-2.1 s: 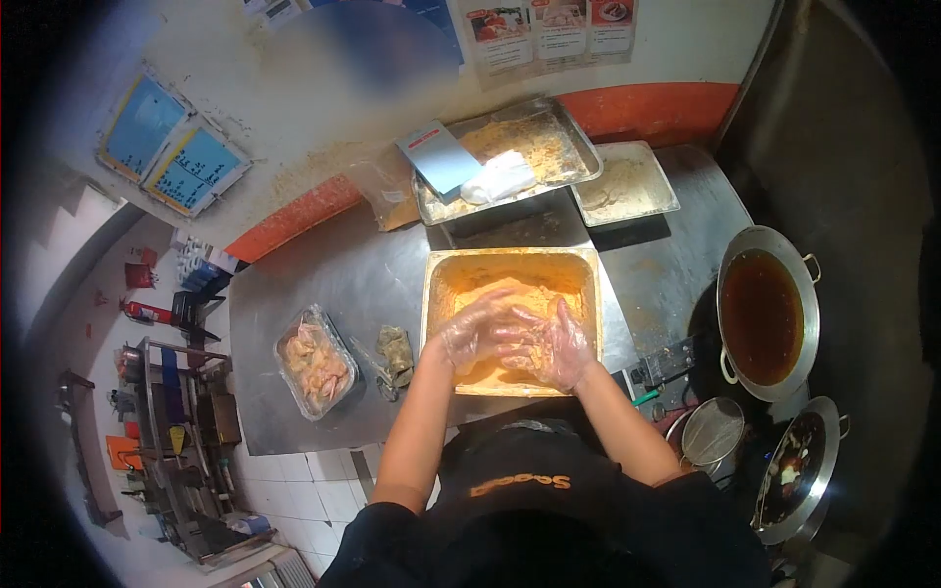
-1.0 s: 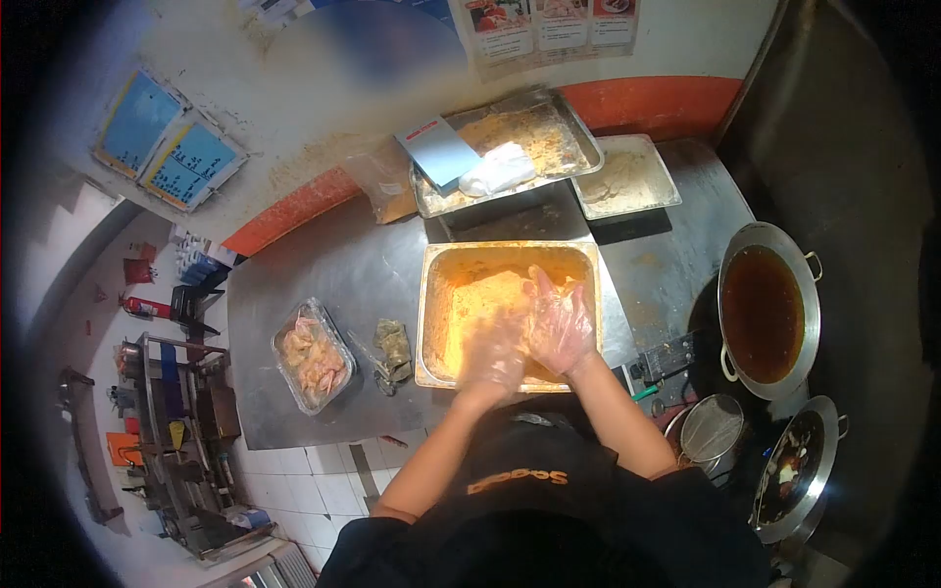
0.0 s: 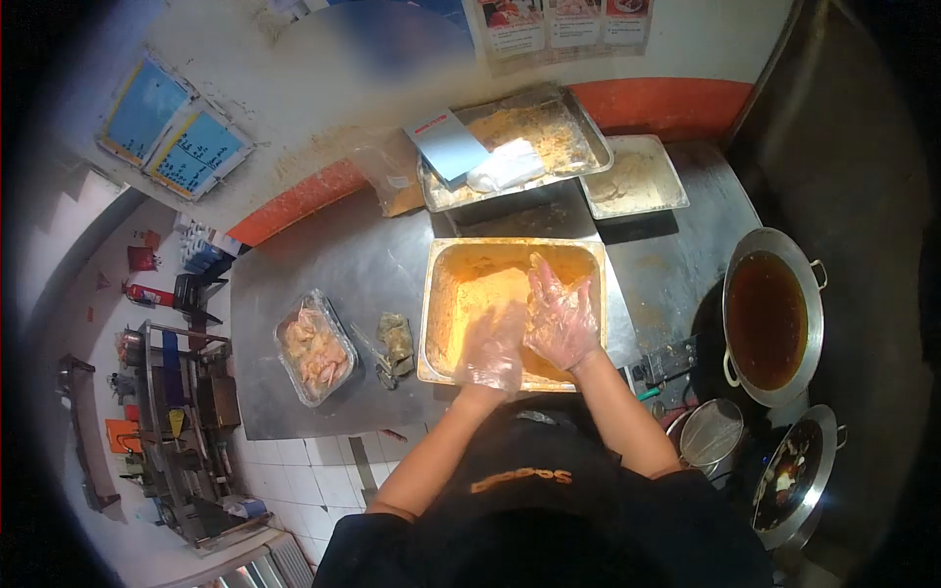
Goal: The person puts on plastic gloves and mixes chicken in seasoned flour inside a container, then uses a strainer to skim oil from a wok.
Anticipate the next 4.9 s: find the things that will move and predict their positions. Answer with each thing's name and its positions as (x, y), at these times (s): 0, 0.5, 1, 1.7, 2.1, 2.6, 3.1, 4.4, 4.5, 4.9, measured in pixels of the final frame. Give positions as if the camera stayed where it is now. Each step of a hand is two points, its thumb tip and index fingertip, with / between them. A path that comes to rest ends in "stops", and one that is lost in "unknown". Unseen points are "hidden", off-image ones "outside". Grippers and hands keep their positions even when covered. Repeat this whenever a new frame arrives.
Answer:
left hand: (512, 338)/(523, 311) (533, 326)/(526, 315) (528, 323)/(522, 316) (525, 325)/(524, 322) (526, 321)/(520, 312) (499, 320)/(506, 288) (505, 323)/(494, 295) (473, 297)/(467, 293) (482, 299)/(478, 290) (501, 316)/(502, 310)
right hand: (592, 281)/(541, 267) (555, 308)/(528, 270) (590, 280)/(524, 271) (600, 279)/(544, 259) (602, 277)/(541, 259) (503, 302)/(495, 302) (521, 305)/(517, 300) (522, 322)/(521, 310) (525, 329)/(521, 309) (542, 325)/(533, 279)

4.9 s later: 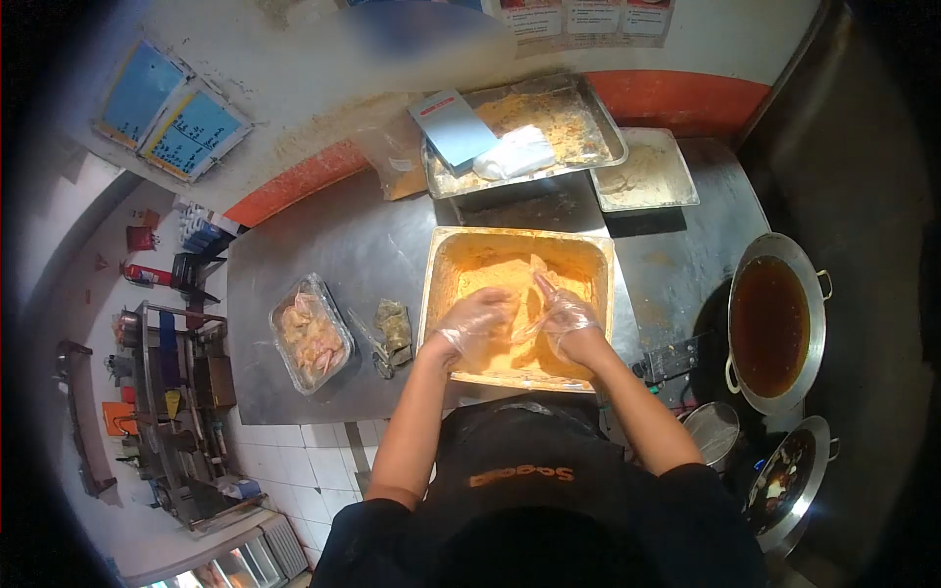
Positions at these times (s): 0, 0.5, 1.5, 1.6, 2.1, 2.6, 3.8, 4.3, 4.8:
left hand: (504, 311)/(505, 304) (508, 312)/(506, 295) (512, 323)/(512, 317) (491, 317)/(491, 311) (482, 321)/(481, 307) (480, 304)/(473, 301) (469, 326)/(510, 308) (475, 332)/(513, 319) (489, 315)/(518, 294)
right hand: (546, 323)/(539, 275) (547, 322)/(532, 278) (543, 314)/(532, 267) (550, 311)/(547, 263) (539, 306)/(540, 258) (544, 306)/(546, 256) (499, 305)/(503, 292) (493, 335)/(503, 324) (496, 313)/(501, 302)

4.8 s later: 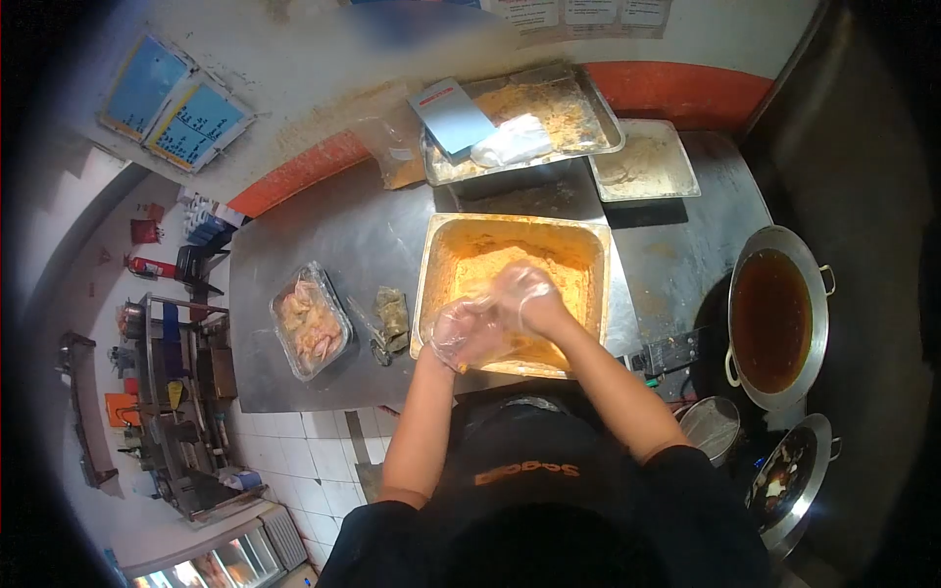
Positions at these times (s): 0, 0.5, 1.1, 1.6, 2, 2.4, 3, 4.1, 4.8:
left hand: (481, 297)/(512, 278) (436, 261)/(447, 234) (435, 258)/(437, 229) (442, 260)/(446, 233) (443, 264)/(447, 234) (449, 261)/(451, 232) (454, 256)/(458, 227) (479, 251)/(476, 230) (483, 279)/(473, 245)
right hand: (489, 296)/(494, 286) (490, 311)/(498, 299) (482, 308)/(490, 294) (484, 320)/(488, 303) (484, 316)/(489, 297) (489, 311)/(497, 294) (515, 291)/(516, 271) (592, 276)/(522, 268) (615, 274)/(548, 253)

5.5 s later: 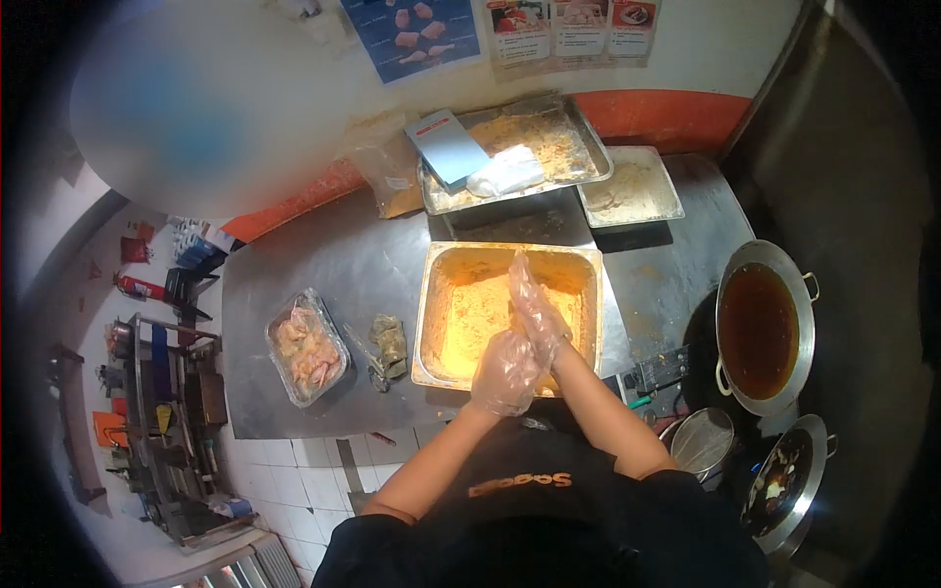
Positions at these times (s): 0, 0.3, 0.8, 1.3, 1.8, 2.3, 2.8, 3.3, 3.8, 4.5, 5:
round metal mesh strainer: (701, 442) (701, 442) (701, 442) (688, 451) (786, 435) (801, 377) (754, 320) (771, 313) (780, 331) (773, 354) (766, 335)
left hand: (536, 362)/(532, 354) (519, 384)/(524, 360) (511, 370)/(512, 324) (523, 367)/(534, 317) (524, 362)/(530, 314) (524, 360)/(531, 315) (517, 359)/(523, 311) (520, 355)/(527, 314) (518, 360)/(526, 316) (523, 365)/(530, 324) unknown
right hand: (513, 295)/(518, 261) (546, 293)/(548, 269) (686, 509)/(689, 507) (636, 504)/(631, 506) (689, 502)/(690, 500) (769, 410)/(769, 411) (758, 360)/(753, 363) (763, 345)/(761, 344) (766, 368)/(765, 368) (755, 391)/(752, 393) (751, 380)/(746, 382)

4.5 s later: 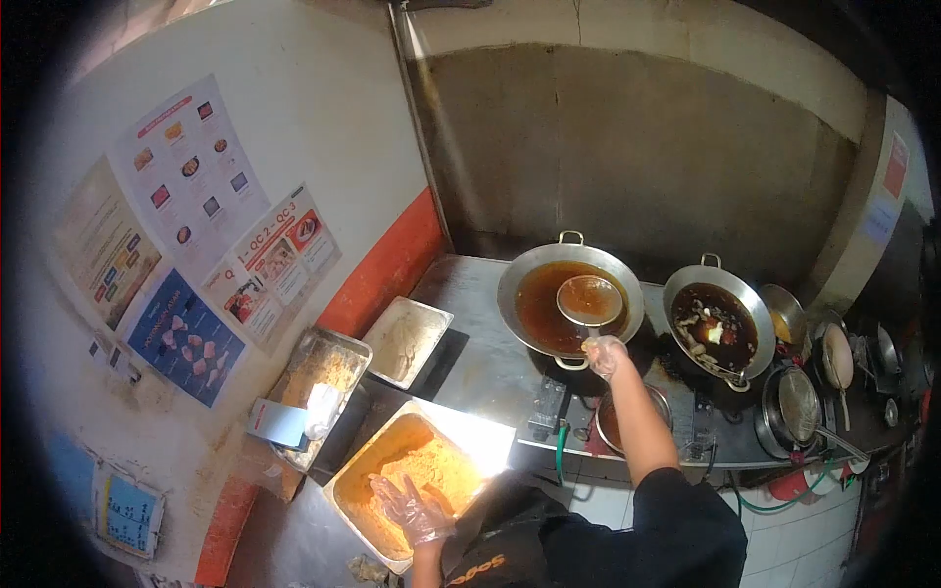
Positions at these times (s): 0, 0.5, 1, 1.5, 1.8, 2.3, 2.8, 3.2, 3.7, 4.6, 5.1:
round metal mesh strainer: (590, 304) (571, 305) (590, 301) (572, 303) (587, 305) (571, 308) (640, 344) (651, 413) (652, 418) (636, 277) (594, 310)
right hand: (595, 338)/(593, 343) (584, 339)/(582, 344) (592, 334)/(592, 339) (586, 334)/(587, 340) (587, 336)/(586, 343) (585, 342)/(580, 347) (642, 438)/(638, 439) (655, 492)/(661, 489) (652, 494)/(654, 496) (639, 341)/(638, 343) (600, 338)/(608, 342)

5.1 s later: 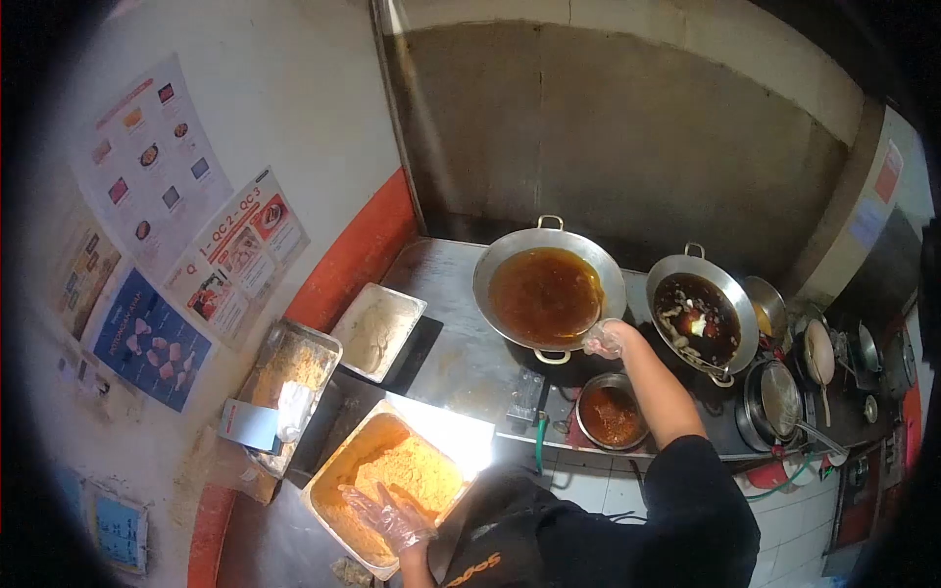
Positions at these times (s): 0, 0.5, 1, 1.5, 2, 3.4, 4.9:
round metal mesh strainer: (576, 301) (538, 285) (557, 273) (552, 273) (561, 277) (569, 300) (583, 306)
right hand: (583, 332)/(591, 336) (559, 305)/(558, 307) (568, 299)/(565, 304) (563, 302)/(556, 305) (574, 308)/(566, 310) (570, 331)/(566, 336) (588, 355)/(585, 359)

